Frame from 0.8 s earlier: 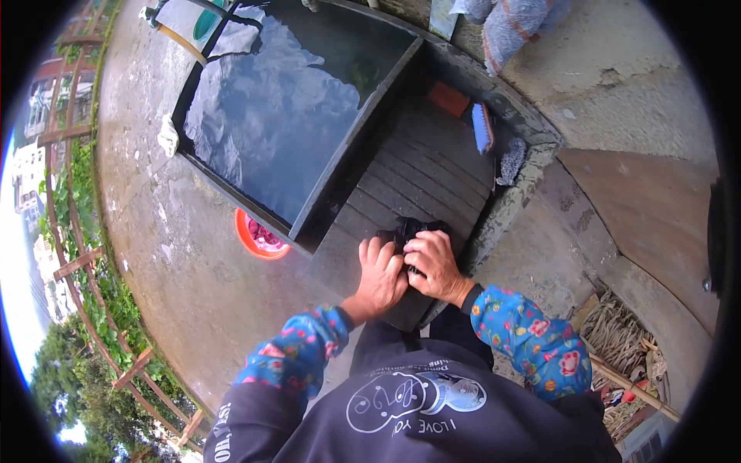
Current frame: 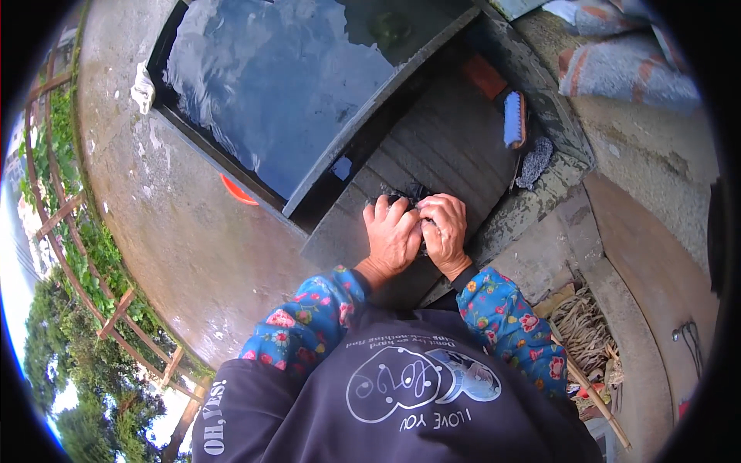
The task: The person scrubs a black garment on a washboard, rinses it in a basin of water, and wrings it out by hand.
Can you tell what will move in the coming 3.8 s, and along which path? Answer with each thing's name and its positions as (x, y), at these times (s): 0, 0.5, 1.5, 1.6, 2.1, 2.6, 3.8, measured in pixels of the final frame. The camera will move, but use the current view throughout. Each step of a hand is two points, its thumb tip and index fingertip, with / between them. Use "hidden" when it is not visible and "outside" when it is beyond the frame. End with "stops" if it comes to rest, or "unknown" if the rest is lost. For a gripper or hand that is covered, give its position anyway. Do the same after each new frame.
black garment: (412, 204) (433, 192) (475, 188) (480, 190) (169, 55) (149, 91) (147, 110)
left hand: (418, 227)/(418, 212) (422, 180)/(422, 179) (449, 280)/(449, 254) (455, 296)/(460, 267) (102, 137)/(81, 114) (122, 111)/(110, 104) (324, 289)/(324, 285)
right hand: (427, 219)/(425, 214) (434, 167)/(431, 171) (500, 156)/(478, 144) (500, 159)/(476, 146) outside unknown

